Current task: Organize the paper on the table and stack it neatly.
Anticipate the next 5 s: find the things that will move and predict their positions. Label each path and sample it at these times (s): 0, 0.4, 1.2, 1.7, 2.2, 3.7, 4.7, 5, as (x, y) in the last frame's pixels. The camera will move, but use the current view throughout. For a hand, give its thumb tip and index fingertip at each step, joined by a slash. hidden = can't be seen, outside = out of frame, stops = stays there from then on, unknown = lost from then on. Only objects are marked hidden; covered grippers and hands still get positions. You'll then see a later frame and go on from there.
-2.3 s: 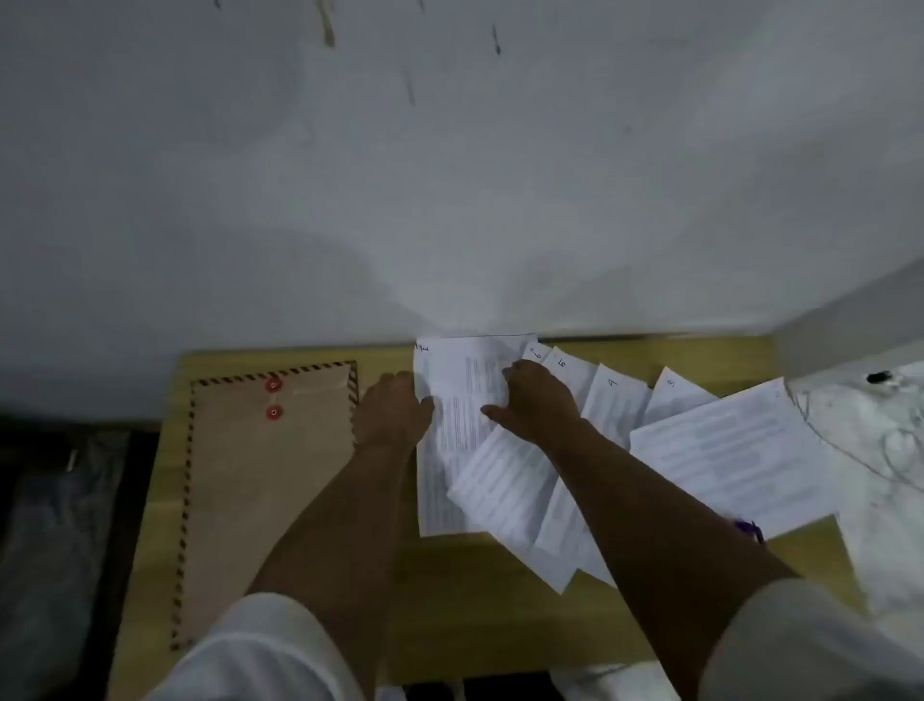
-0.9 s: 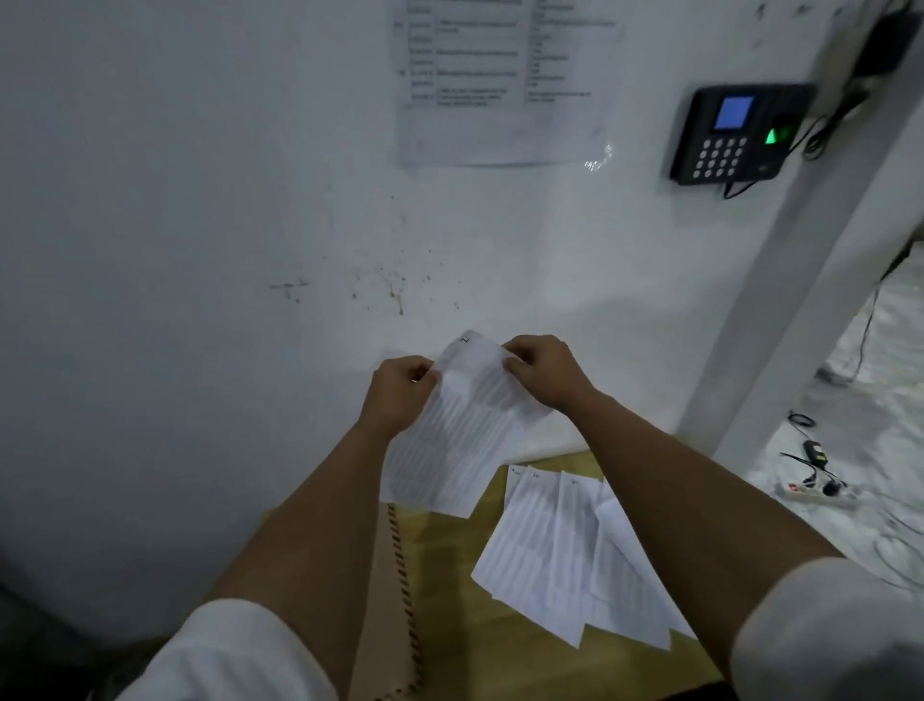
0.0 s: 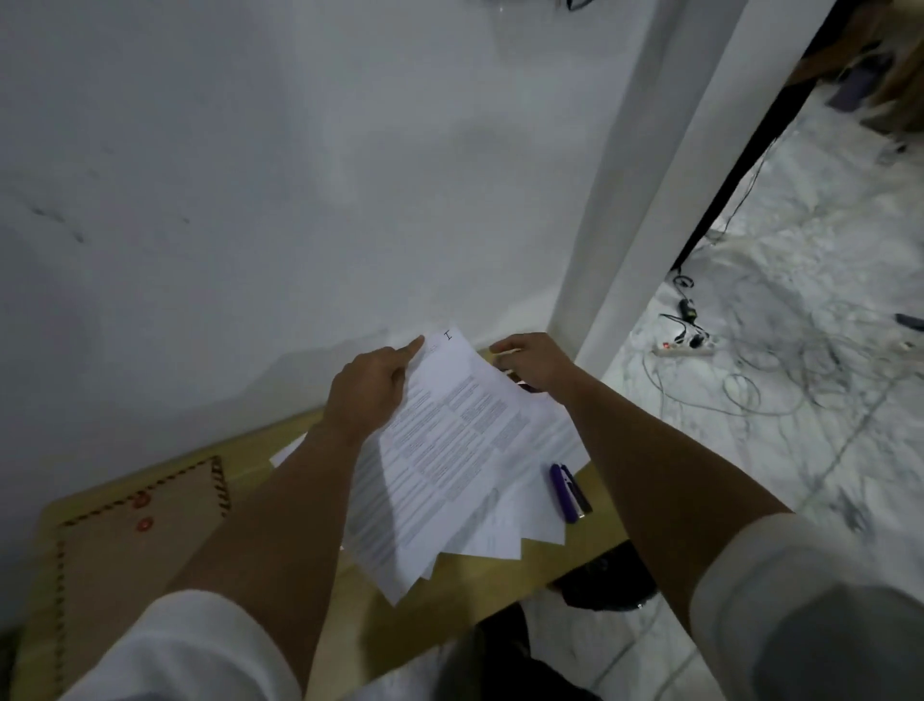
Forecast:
printed paper sheet: (426, 463) (454, 469) (441, 463) (373, 492) (255, 472) (342, 409) (394, 447) (386, 450)
printed paper sheet: (549, 426) (550, 417) (549, 409) (518, 379) (417, 272) hidden hidden hidden
printed paper sheet: (491, 532) (491, 532) (491, 532) (491, 532) (491, 532) (491, 532) (493, 467) (490, 467)
left hand: (395, 364)/(418, 334) (437, 395)/(444, 378) (426, 385)/(432, 371) (362, 386)/(367, 358) (204, 313)/(211, 260) (288, 331)/(283, 347) (362, 401)/(378, 390) (357, 409)/(378, 395)
right hand: (499, 365)/(496, 359) (561, 392)/(577, 380) (579, 378)/(574, 367) (552, 327)/(545, 325) (456, 185)/(442, 181) (364, 302)/(374, 300) (465, 376)/(467, 377) (465, 376)/(463, 378)

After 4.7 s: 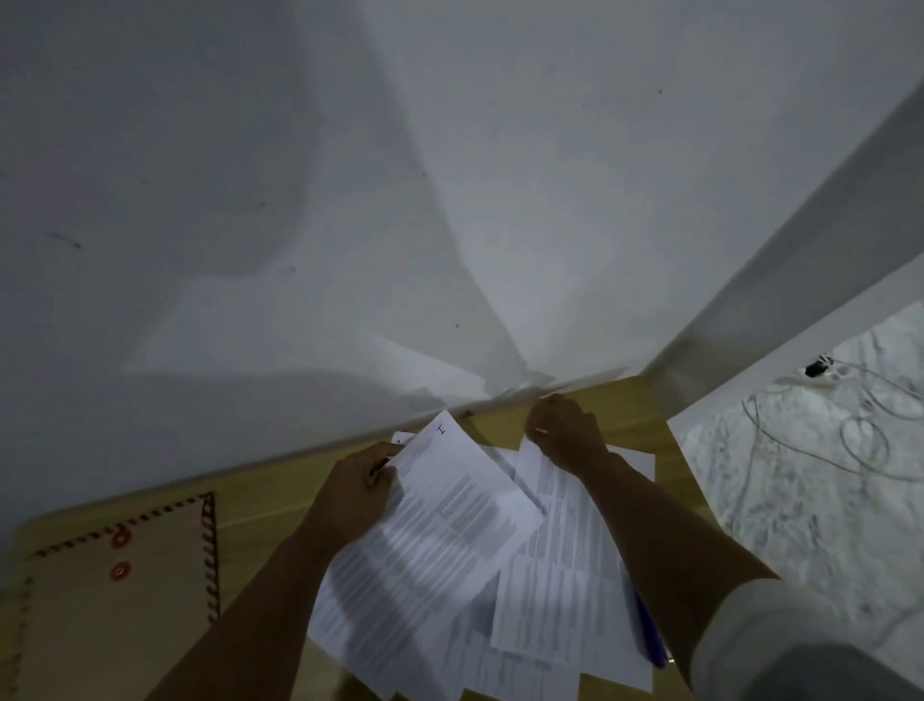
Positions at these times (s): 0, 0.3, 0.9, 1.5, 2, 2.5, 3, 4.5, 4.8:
printed paper sheet: (422, 542) (409, 553) (354, 582) outside outside (307, 627) (367, 578) outside outside
printed paper sheet: (549, 556) (544, 558) (542, 515) hidden hidden hidden hidden hidden hidden
printed paper sheet: (618, 593) (618, 593) (618, 593) (618, 593) (618, 593) (618, 593) (523, 589) hidden hidden
left hand: (387, 466)/(410, 452) (379, 480)/(408, 470) (309, 502)/(330, 510) outside outside (222, 530)/(230, 452) (331, 513)/(347, 465) outside outside
right hand: (528, 429)/(530, 428) (528, 429)/(525, 429) (548, 382)/(540, 380) (91, 573)/(110, 568) (55, 678)/(120, 528) (390, 510)/(371, 456) (494, 489)/(516, 430) (235, 541)/(176, 544) outside

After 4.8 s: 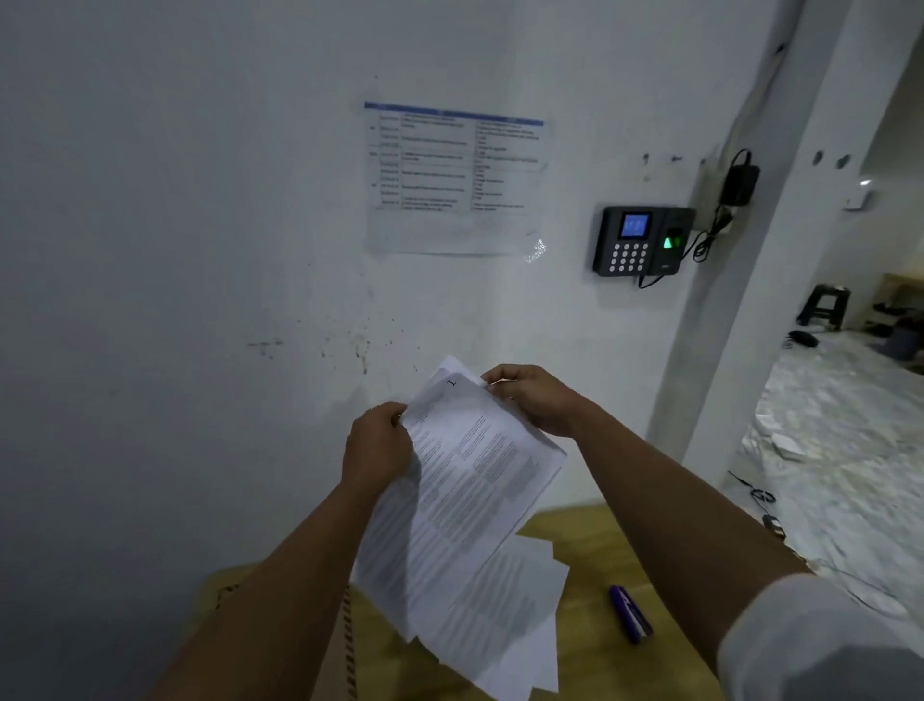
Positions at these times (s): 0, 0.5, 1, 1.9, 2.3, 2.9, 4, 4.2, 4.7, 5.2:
printed paper sheet: (452, 494) (456, 525) (471, 575) (449, 601) (446, 596) (433, 583) (424, 481) (427, 490) (448, 487) (459, 570)
printed paper sheet: (501, 607) (501, 607) (507, 617) (515, 632) (517, 621) (504, 603) hidden hidden hidden hidden
left hand: (393, 427)/(413, 422) (397, 456)/(407, 462) (446, 516)/(439, 507) (413, 568)/(429, 537) (408, 569)/(429, 530) (403, 555)/(423, 515) (373, 424)/(391, 422) (376, 430)/(392, 428) (410, 434)/(418, 417) (430, 522)/(439, 477)
right hand: (493, 394)/(483, 391) (487, 431)/(482, 412) (491, 497)/(484, 489) (490, 550)/(501, 530) (493, 546)/(499, 528) (504, 529)/(497, 525) (460, 371)/(453, 379) (453, 377)/(452, 380) (486, 411)/(479, 390) (491, 494)/(485, 482)

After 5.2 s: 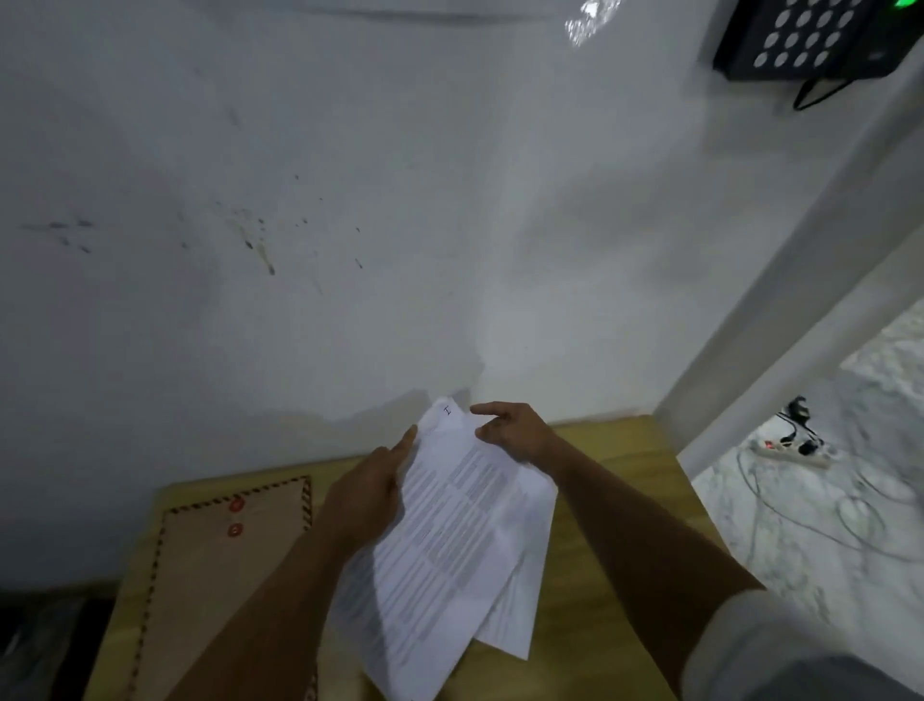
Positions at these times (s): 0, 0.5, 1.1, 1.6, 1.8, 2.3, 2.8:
printed paper sheet: (430, 542) (411, 558) (380, 553) (352, 520) (345, 510) (311, 525) (339, 501)
printed paper sheet: (520, 585) (495, 565) (501, 520) (496, 443) (502, 495) hidden hidden
left hand: (395, 477)/(407, 419) (371, 518)/(380, 468) (344, 508)/(366, 453) (298, 432)/(341, 364) (261, 409)/(293, 321) (191, 405)/(233, 392) (234, 394)/(232, 399)
right hand: (481, 438)/(475, 417) (483, 486)/(491, 454) (513, 443)/(502, 420) (505, 330)/(491, 329) (468, 327)/(449, 336) (389, 319)/(373, 319) (392, 349)/(377, 320)

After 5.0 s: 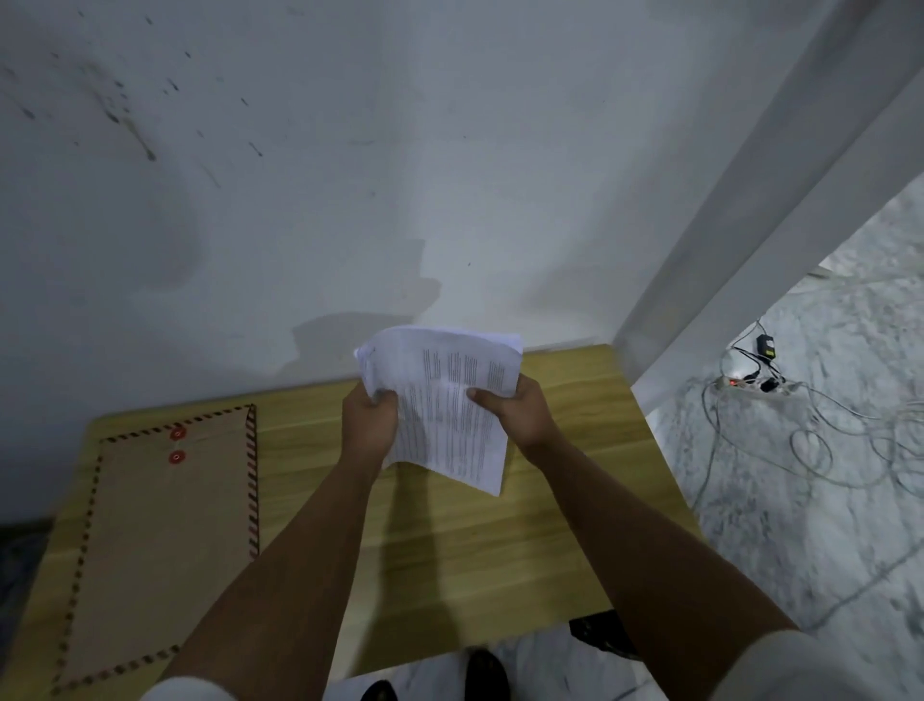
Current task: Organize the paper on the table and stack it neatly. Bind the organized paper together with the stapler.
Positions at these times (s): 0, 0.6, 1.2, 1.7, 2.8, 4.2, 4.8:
printed paper sheet: (440, 402) (506, 427) (452, 538) (429, 497) (434, 488) (465, 480) (463, 497)
purple stapler: hidden (593, 499) (578, 466) (619, 378) (610, 403) (636, 328) (653, 348)
left hand: (385, 396)/(398, 392) (441, 386)/(439, 342) (427, 480)/(448, 440) (432, 396)/(457, 380) (443, 370)/(474, 350) (452, 351)/(484, 310) (491, 372)/(499, 330)
right hand: (472, 393)/(475, 381) (555, 408)/(540, 395) (569, 484)/(589, 461) (607, 358)/(606, 386) (572, 400)/(570, 365) (558, 335)/(562, 331) (578, 355)/(584, 353)

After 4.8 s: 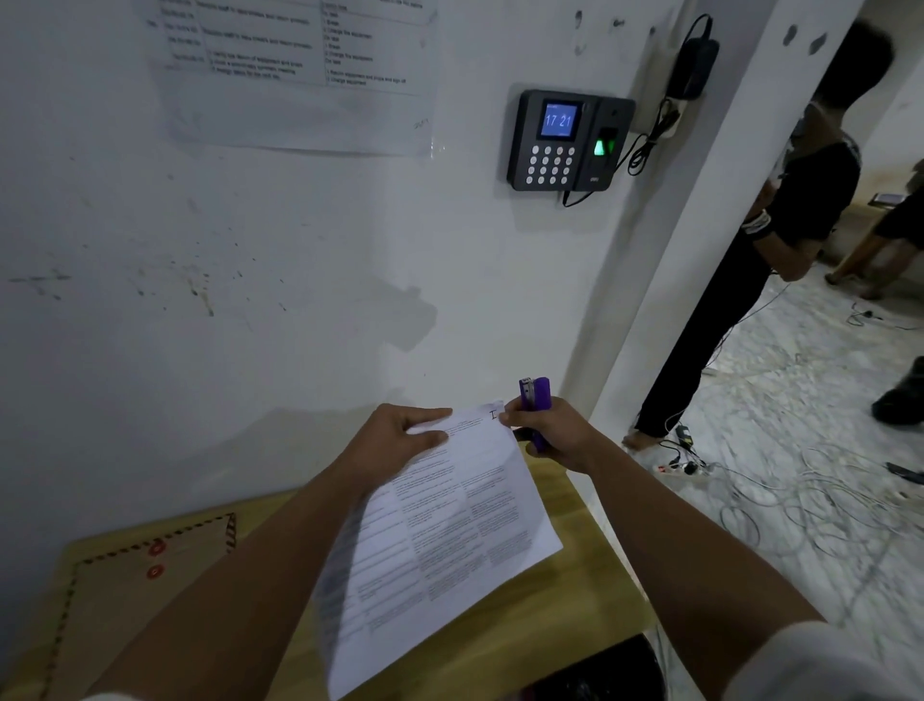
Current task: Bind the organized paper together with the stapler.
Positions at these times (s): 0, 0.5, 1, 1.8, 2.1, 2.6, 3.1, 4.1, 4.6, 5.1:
printed paper sheet: (433, 532) (408, 537) (428, 546) (452, 521) (415, 540) (414, 550) (413, 553) (364, 593) (397, 595) (432, 585)
purple stapler: (536, 405) (518, 435) (517, 421) (509, 389) (514, 405) (500, 424) (492, 425) (451, 470) (513, 485) (516, 521)
left hand: (446, 435)/(449, 408) (433, 440)/(440, 416) (438, 444)/(450, 425) (436, 421)/(456, 394) (431, 420)/(454, 401) (440, 426)/(463, 413) (442, 430)/(466, 419) (402, 461)/(424, 456) (416, 495)/(441, 490) (444, 520)/(457, 513)
right hand: (501, 421)/(506, 421) (500, 441)/(505, 445) (487, 440)/(491, 437) (479, 394)/(483, 407) (494, 412)/(499, 420) (480, 435)/(485, 436) (473, 432)/(487, 443) (430, 478)/(445, 491) (491, 490)/(511, 497) (503, 528)/(519, 519)

